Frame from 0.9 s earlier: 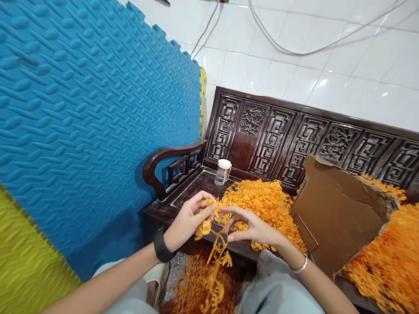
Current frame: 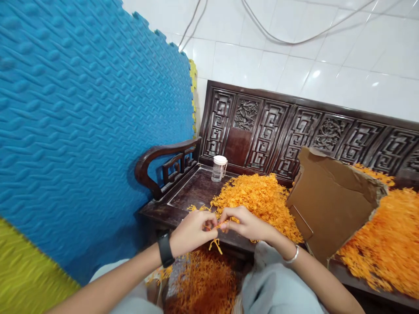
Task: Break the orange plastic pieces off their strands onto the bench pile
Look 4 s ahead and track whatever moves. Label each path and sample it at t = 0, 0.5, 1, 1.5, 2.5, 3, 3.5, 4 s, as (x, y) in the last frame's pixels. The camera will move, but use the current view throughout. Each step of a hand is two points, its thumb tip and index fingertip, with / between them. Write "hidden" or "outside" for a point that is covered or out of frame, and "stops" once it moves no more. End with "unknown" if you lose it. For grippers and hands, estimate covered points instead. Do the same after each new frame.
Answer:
orange plastic branching strand: (200, 240) (200, 241) (194, 249) (197, 240) (197, 242) (197, 245) (202, 254) (211, 264)
left hand: (216, 230)/(215, 235) (222, 227)/(220, 239) (222, 217)/(221, 227) (221, 217)/(220, 218) (220, 218)/(220, 220) (218, 225)/(218, 222) (221, 241)/(219, 248) (226, 243)/(209, 247)
right hand: (219, 226)/(221, 229) (221, 221)/(224, 229) (227, 216)/(227, 220) (227, 216)/(222, 217) (228, 216)/(223, 214) (221, 231)/(220, 230) (222, 237)/(226, 240) (228, 238)/(228, 244)

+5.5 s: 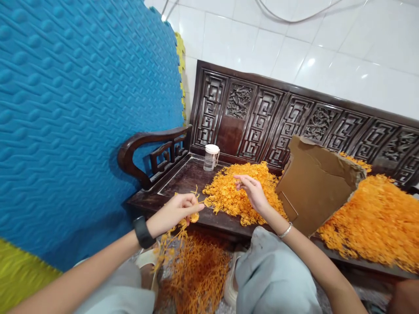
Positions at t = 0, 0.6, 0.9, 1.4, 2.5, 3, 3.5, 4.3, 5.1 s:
orange plastic branching strand: (175, 231) (184, 225) (191, 223) (180, 223) (190, 244) (189, 257) (198, 243) (207, 238) (208, 275)
left hand: (208, 207)/(195, 212) (202, 199)/(192, 202) (200, 196)/(190, 205) (199, 197)/(192, 198) (209, 200)/(199, 209) (207, 198)/(200, 205) (207, 205)/(195, 213) (203, 216)/(187, 219) (165, 297)/(147, 291)
right hand: (241, 179)/(235, 178) (229, 193)/(228, 191) (224, 202)/(219, 203) (212, 203)/(209, 202) (205, 208)/(212, 218) (210, 205)/(208, 210) (209, 215)/(212, 217) (216, 224)/(216, 224) unknown

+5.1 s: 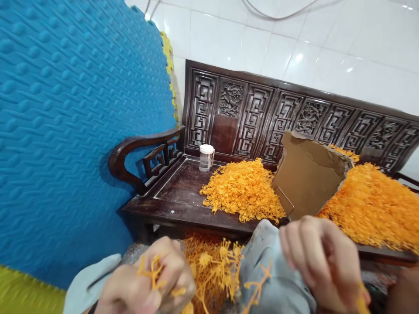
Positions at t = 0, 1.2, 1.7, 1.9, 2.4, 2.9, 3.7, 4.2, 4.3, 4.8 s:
orange plastic branching strand: (206, 272) (193, 218) (190, 233) (191, 229) (191, 240) (194, 254) (193, 281) (199, 260) (201, 250) (197, 256)
left hand: (163, 297)/(146, 294) (194, 196)/(189, 197) (197, 198)/(193, 200) (197, 199)/(195, 198) (200, 198)/(194, 208) (196, 203)/(179, 219) (183, 231)/(163, 246) (193, 195)/(173, 222) (195, 190)/(177, 216) (203, 200)/(182, 228)

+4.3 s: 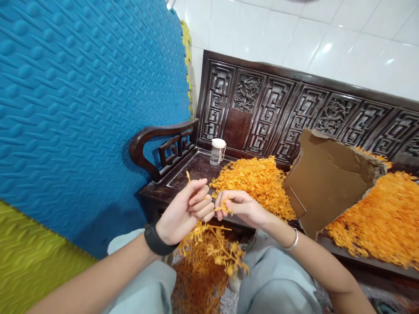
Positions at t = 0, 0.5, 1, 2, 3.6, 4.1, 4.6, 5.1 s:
orange plastic branching strand: (211, 240) (206, 245) (193, 237) (204, 219) (194, 231) (190, 244) (214, 226) (207, 201)
left hand: (207, 181)/(189, 204) (214, 191)/(193, 216) (198, 193)/(179, 214) (219, 191)/(213, 202) (224, 204)/(230, 199) (223, 220)/(231, 216) (233, 198)/(238, 177) (218, 167)/(218, 155)
right hand: (226, 203)/(226, 216) (224, 218)/(227, 227) (236, 201)/(241, 209) (287, 186)/(285, 185) unknown

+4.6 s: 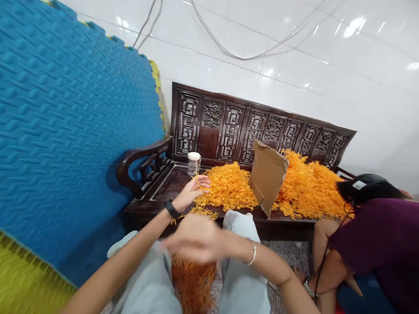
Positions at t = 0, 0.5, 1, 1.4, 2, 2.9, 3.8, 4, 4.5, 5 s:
orange plastic branching strand: (198, 209) (192, 197) (201, 198) (200, 219) (205, 215) (196, 209) (196, 210) (198, 213) (198, 213) (203, 214)
left hand: (208, 191)/(209, 179) (196, 175)/(196, 168) (199, 168)/(205, 170) (215, 191)/(210, 196) (212, 188)/(207, 194) (208, 190)/(206, 193) (213, 193)/(211, 198) (211, 198)/(211, 203) (217, 196)/(214, 202) (218, 192)/(216, 196)
right hand: (185, 231)/(175, 229) (197, 179)/(201, 176) (204, 186)/(203, 186) (213, 192)/(216, 199) (211, 196)/(211, 198) (207, 194)/(208, 196) (214, 199)/(213, 195) (212, 203)/(213, 201) (216, 200)/(215, 203) (220, 196)/(220, 198)

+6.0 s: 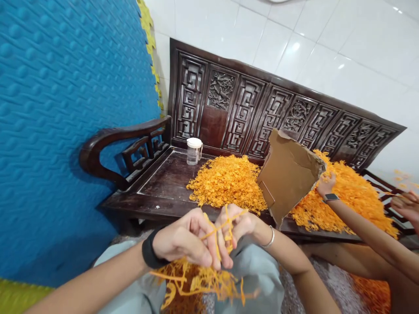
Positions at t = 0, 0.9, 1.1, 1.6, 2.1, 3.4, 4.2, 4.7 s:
orange plastic branching strand: (204, 275) (199, 241) (196, 234) (203, 216) (195, 208) (199, 202) (192, 168) (184, 173)
left hand: (214, 265)/(221, 264) (213, 188)/(218, 200) (206, 182)/(215, 191) (193, 175)/(209, 174) (191, 175)/(206, 168) (180, 174)/(197, 168) (175, 194)/(185, 178) (173, 176)/(188, 175)
right hand: (235, 255)/(227, 243) (256, 189)/(257, 190) (256, 186)/(256, 183) (202, 207)/(200, 210) (202, 200)/(206, 196) (206, 199)/(201, 208) (206, 190)/(201, 192) (200, 203)/(194, 198)

